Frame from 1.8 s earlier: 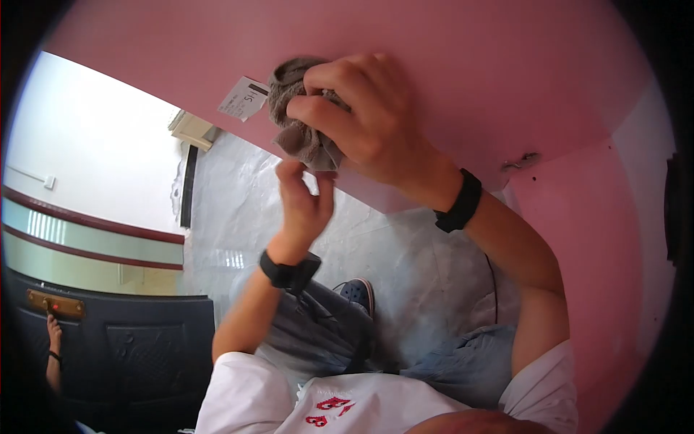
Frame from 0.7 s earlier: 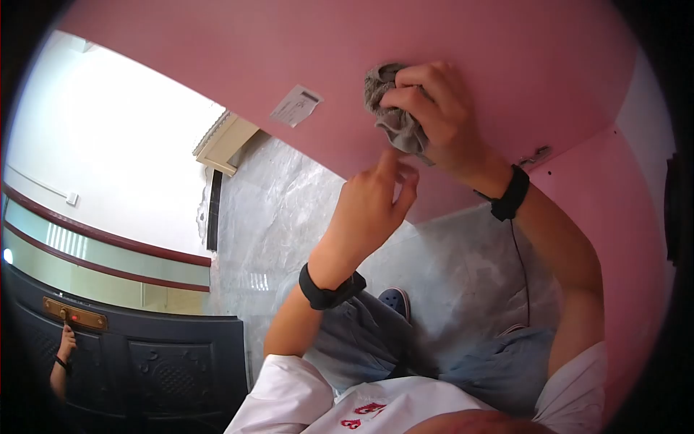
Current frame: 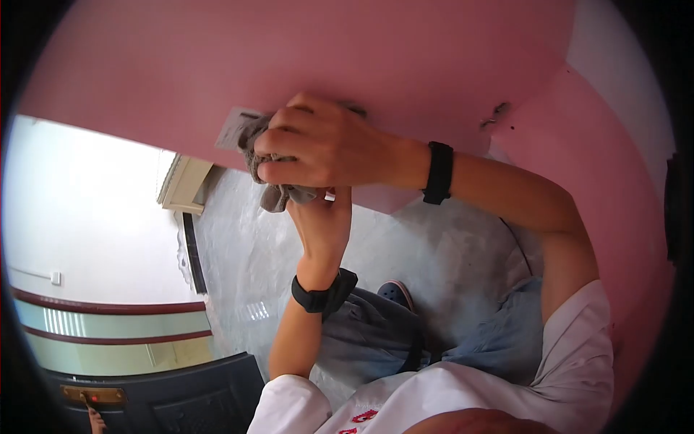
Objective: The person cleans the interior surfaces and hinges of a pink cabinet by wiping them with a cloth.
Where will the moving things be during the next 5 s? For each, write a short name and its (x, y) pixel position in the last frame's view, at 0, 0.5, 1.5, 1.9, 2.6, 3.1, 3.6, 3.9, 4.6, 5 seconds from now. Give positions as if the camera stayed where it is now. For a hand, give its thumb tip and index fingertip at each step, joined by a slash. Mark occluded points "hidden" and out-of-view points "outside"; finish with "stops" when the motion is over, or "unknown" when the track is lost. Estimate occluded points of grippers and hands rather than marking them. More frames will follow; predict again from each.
gray cleaning cloth: (273, 161) (458, 29) (338, 111) (269, 186) (432, 54) (511, 73) (403, 94) (307, 161) (281, 190) (300, 172)
left hand: (342, 170)/(337, 170) (450, 110)/(452, 69) (369, 168)/(365, 145) (311, 187)/(325, 192) (453, 133)/(438, 86) (506, 121)/(483, 86) (414, 160)/(380, 113) (330, 187)/(322, 153) (296, 222)/(309, 204) (226, 284)/(237, 283)
right hand: (283, 163)/(274, 165) (449, 19)/(462, 1) (330, 118)/(333, 100) (273, 189)/(265, 188) (431, 62)/(429, 51) (510, 56)/(514, 48) (384, 72)/(389, 59) (282, 156)/(286, 142) (271, 174)/(276, 170) (300, 159)/(303, 154)

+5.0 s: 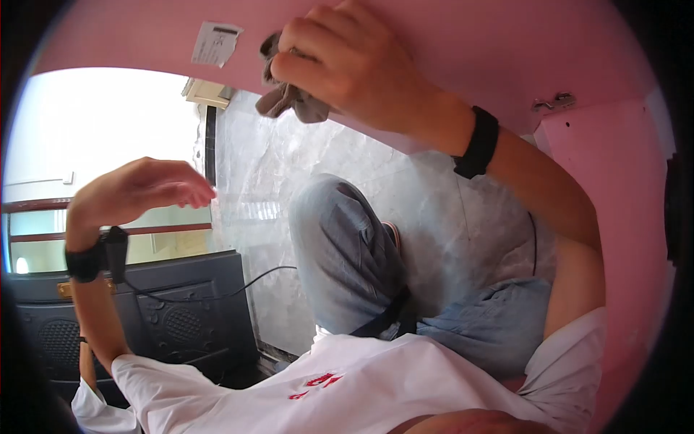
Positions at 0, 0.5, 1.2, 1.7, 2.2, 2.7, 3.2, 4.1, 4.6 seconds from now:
gray cleaning cloth: (287, 85) (327, 82) (350, 72) (274, 84) outside (569, 23) (484, 23) (277, 108) (397, 69)
left hand: (194, 191)/(210, 191) (294, 128)/(265, 120) (389, 152)/(385, 137) (340, 125)/(341, 111) (464, 52)/(466, 54) (556, 39)/(576, 62) (446, 35)/(501, 63) (311, 109)/(348, 90) (430, 81)/(457, 73)
right hand: (292, 71)/(293, 65) (332, 81)/(330, 71) (354, 63)/(347, 58) (274, 86)/(276, 83) outside (569, 8)/(584, 2) outside (277, 106)/(268, 108) (404, 61)/(390, 54)

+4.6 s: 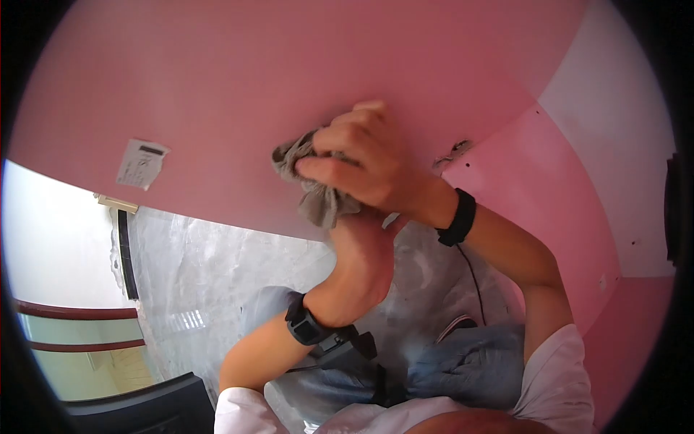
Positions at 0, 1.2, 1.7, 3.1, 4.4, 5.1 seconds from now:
gray cleaning cloth: (314, 180) (388, 149) (256, 210) (474, 114) (432, 143) hidden
left hand: (345, 181)/(368, 162) (361, 186)/(380, 173) (237, 242)/(282, 220) (484, 129)/(474, 131) unknown
right hand: (320, 168)/(307, 165) (374, 154)/(397, 133) (260, 223)/(247, 225) (468, 122)/(484, 111) (422, 127)/(436, 117) unknown

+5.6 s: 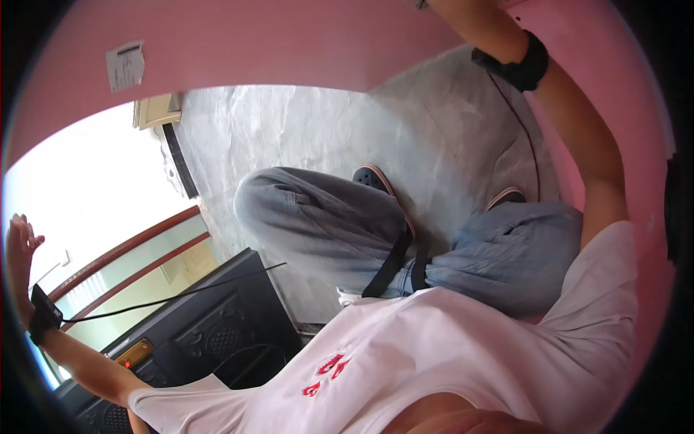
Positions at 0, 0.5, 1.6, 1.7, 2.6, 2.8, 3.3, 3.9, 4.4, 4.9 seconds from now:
gray cleaning cloth: hidden outside (229, 100) (231, 96) outside outside outside (320, 85) (337, 117) (321, 107)

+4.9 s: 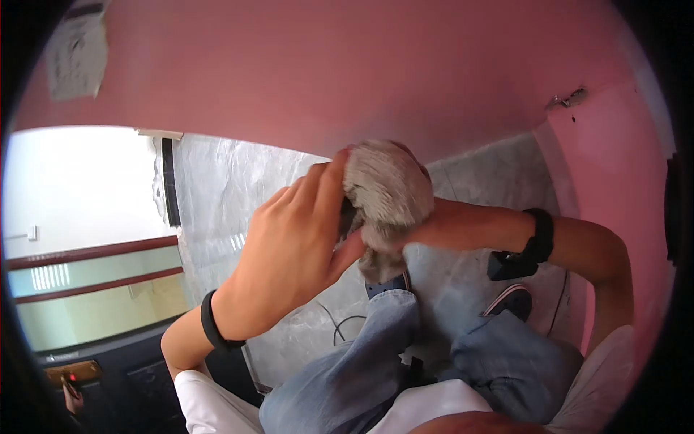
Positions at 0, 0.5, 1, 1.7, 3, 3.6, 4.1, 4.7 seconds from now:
gray cleaning cloth: (386, 200) (438, 116) (598, 95) (557, 107) (614, 109) (592, 133) (505, 141) (302, 224)
left hand: (362, 233)/(347, 154) (416, 191)/(418, 124) (600, 146)/(606, 103) (469, 194)/(522, 111) (598, 142)/(614, 84) (530, 210)/(537, 158) (435, 183)/(446, 133) (307, 284)/(286, 243)
right hand: (365, 244)/(340, 204) (449, 103)/(425, 132) (609, 88)/(587, 99) (561, 83)/(523, 79) (616, 86)/(592, 106) (583, 132)/(582, 140) (482, 175)/(468, 127) (327, 243)/(337, 226)

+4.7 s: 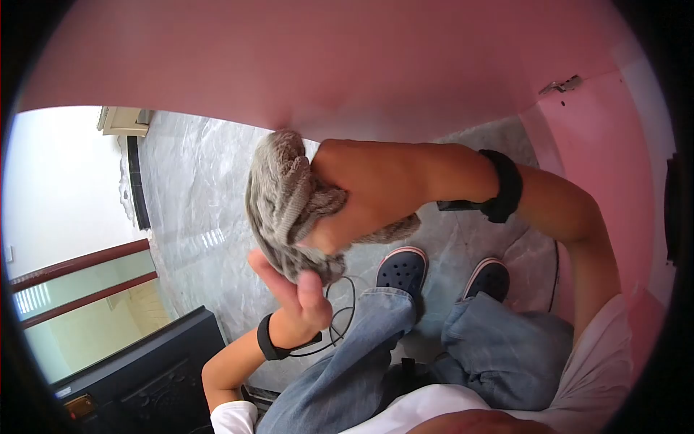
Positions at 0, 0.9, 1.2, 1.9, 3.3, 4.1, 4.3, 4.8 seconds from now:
gray cleaning cloth: (293, 206) (573, 104) (632, 146) (615, 243) (650, 182) (620, 179) (638, 170) (608, 213)
left hand: (300, 271)/(272, 229) (577, 102)/(561, 103) (627, 101)/(615, 99) (478, 394)/(475, 343) (656, 179)/(647, 167) (593, 237)/(593, 202) (605, 224)/(611, 189) (544, 265)/(555, 233)
right hand: (322, 224)/(329, 207) (589, 76)/(561, 86) (648, 114)/(628, 122) unknown

